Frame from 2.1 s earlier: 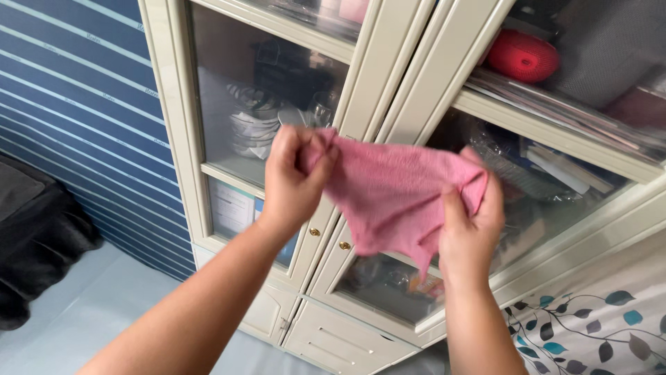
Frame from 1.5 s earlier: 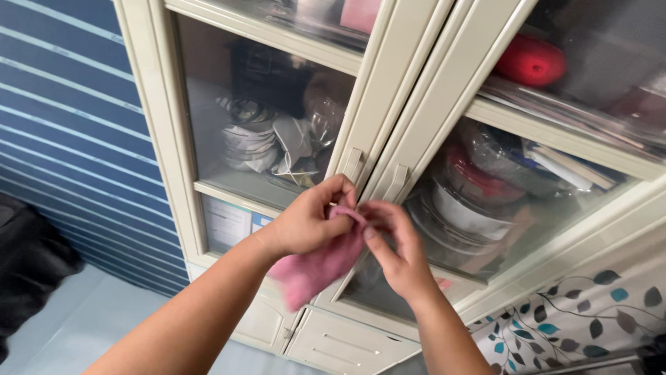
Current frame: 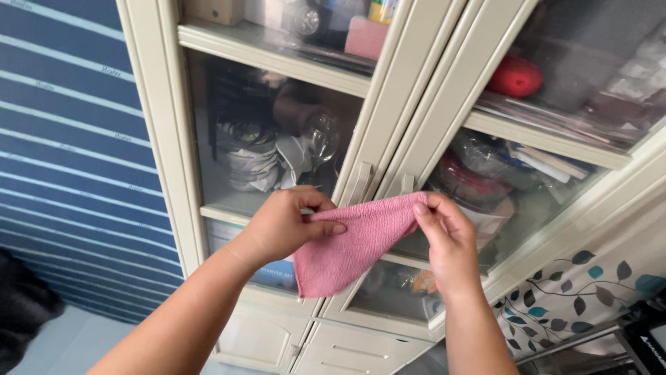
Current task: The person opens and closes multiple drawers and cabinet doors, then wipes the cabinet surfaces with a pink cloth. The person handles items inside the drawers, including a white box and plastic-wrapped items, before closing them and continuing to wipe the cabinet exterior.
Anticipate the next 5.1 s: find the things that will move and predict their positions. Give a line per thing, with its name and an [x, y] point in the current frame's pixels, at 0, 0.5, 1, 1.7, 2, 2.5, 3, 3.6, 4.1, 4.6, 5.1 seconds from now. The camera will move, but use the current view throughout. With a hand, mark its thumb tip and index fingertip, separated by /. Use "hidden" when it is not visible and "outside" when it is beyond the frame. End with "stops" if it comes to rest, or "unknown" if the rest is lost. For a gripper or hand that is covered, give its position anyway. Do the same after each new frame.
pink cleaning cloth: [352, 242] [397, 192] [391, 197] [364, 258] [372, 234] [359, 243] [349, 294] [352, 324] [400, 324] [412, 330] [538, 323]
left hand: [343, 229]/[335, 213] [363, 163]/[363, 153] [334, 211]/[336, 195] [342, 218]/[343, 201] [365, 225]/[364, 197] [331, 278]/[326, 264] [304, 334]/[300, 324] outside outside/[353, 370] [410, 373]/[407, 367] [482, 332]/[475, 324]
right hand: [419, 208]/[412, 201] [454, 179]/[470, 157] [350, 217]/[361, 180] [351, 276]/[350, 248] [363, 261]/[356, 234] [363, 269]/[349, 246] [356, 306]/[331, 291] [365, 339]/[351, 327] [396, 354]/[392, 323] [430, 340]/[415, 328] [549, 332]/[550, 314]

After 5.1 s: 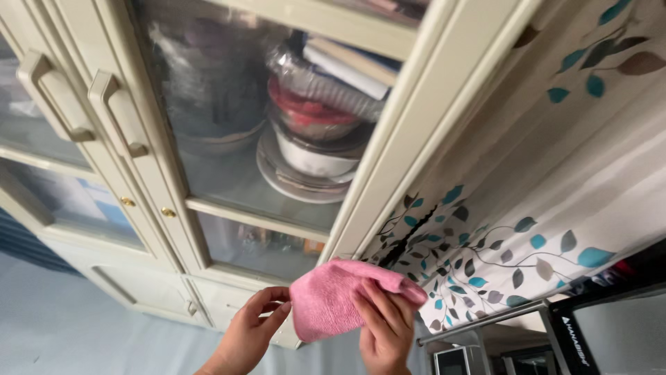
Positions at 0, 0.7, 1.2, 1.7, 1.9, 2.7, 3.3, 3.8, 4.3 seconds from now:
pink cleaning cloth: [349, 297] [426, 123] [412, 203] [485, 73] outside outside hidden hidden outside
left hand: [287, 303]/[291, 293] [300, 292]/[302, 282] [296, 301]/[298, 287] [306, 304]/[309, 291] [307, 305]/[308, 292] [268, 284]/[269, 268] [5, 292]/[32, 264] outside outside
right hand: [367, 307]/[359, 287] [417, 136]/[419, 120] [400, 191]/[452, 154] unknown

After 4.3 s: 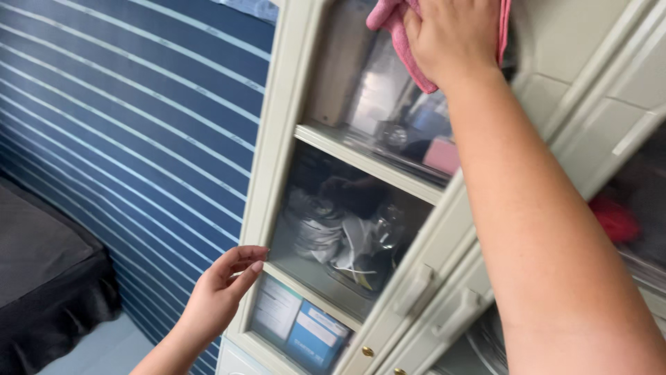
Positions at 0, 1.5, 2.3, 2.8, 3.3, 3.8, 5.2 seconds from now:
pink cleaning cloth: [437, 29] [281, 237] [289, 291] [310, 312] [379, 346] [382, 365] outside
left hand: [260, 266]/[267, 256] [231, 200]/[239, 175] [258, 201]/[243, 167] [259, 199]/[244, 165] [261, 201]/[246, 167] [263, 203]/[248, 169] [268, 216]/[249, 190]
right hand: [415, 12]/[420, 4] [249, 245]/[252, 219] [265, 288]/[287, 275] [291, 307]/[318, 296] [387, 333]/[413, 353] [380, 343]/[401, 361] outside

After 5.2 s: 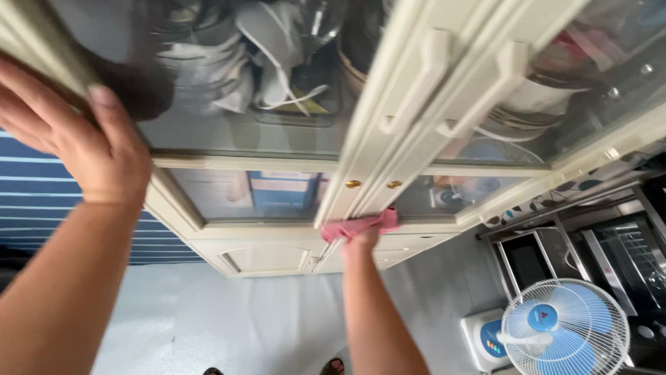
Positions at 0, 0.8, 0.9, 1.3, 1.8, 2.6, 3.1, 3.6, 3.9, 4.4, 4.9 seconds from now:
pink cleaning cloth: [359, 225] [415, 207] [464, 196] [519, 145] [608, 113] [603, 104] [514, 156] [480, 136] [626, 87] [647, 76] [601, 116]
left hand: [102, 104]/[7, 75] [424, 144]/[441, 119] [416, 144]/[432, 122] [417, 147]/[432, 123] [412, 147]/[428, 124] [405, 156]/[422, 128] [414, 160]/[423, 130] [445, 171]/[436, 133] [488, 88]/[448, 38] [466, 89]/[462, 43] [465, 89]/[462, 43]
right hand: [379, 207]/[365, 197] [445, 210]/[425, 198] [487, 204]/[472, 185] [473, 151]/[500, 130] [551, 113]/[610, 84] [548, 95]/[615, 68] [480, 168]/[498, 132] [454, 170]/[452, 133] [562, 114]/[633, 60] [583, 93]/outside [555, 130]/[623, 86]

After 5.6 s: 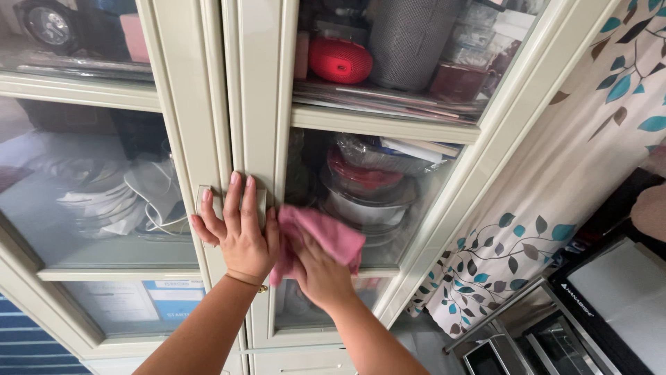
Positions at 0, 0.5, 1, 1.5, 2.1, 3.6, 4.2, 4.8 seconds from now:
pink cleaning cloth: [316, 242] [417, 198] [347, 197] [327, 180] [449, 207] [319, 125] [67, 143] [103, 147]
left hand: [268, 209]/[249, 181] [268, 211]/[249, 183] [269, 211]/[249, 183] [270, 213]/[250, 184] [264, 212]/[246, 185] [265, 232]/[227, 192] [138, 195]/[100, 138] [135, 125]/[118, 95]
right hand: [296, 261]/[295, 232] [390, 205]/[427, 175] [327, 209]/[335, 179] [296, 194]/[307, 152] [409, 219]/[440, 190] [290, 117]/[284, 102] [162, 129]/[93, 72] [174, 100]/[173, 37]

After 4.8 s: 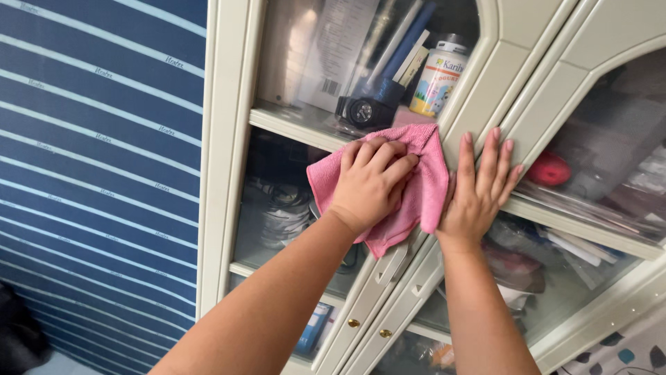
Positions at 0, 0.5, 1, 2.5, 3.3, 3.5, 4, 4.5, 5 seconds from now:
pink cleaning cloth: [383, 185] [276, 133] [387, 182] [303, 297] [320, 306] [294, 300] [322, 307] [369, 240] [339, 199]
left hand: [408, 178]/[417, 160] [283, 122]/[281, 106] [410, 170]/[412, 157] [308, 316]/[327, 287] [333, 315]/[331, 291] [311, 308]/[316, 288] [327, 306]/[328, 293] [364, 235]/[368, 212] [358, 203]/[376, 181]
right hand: [443, 170]/[465, 136] [449, 174]/[467, 138] [445, 174]/[462, 136] [438, 170]/[457, 131] [427, 168]/[447, 131] [425, 174]/[443, 133] [420, 177]/[436, 135] [421, 176]/[439, 136] [430, 183]/[447, 142]

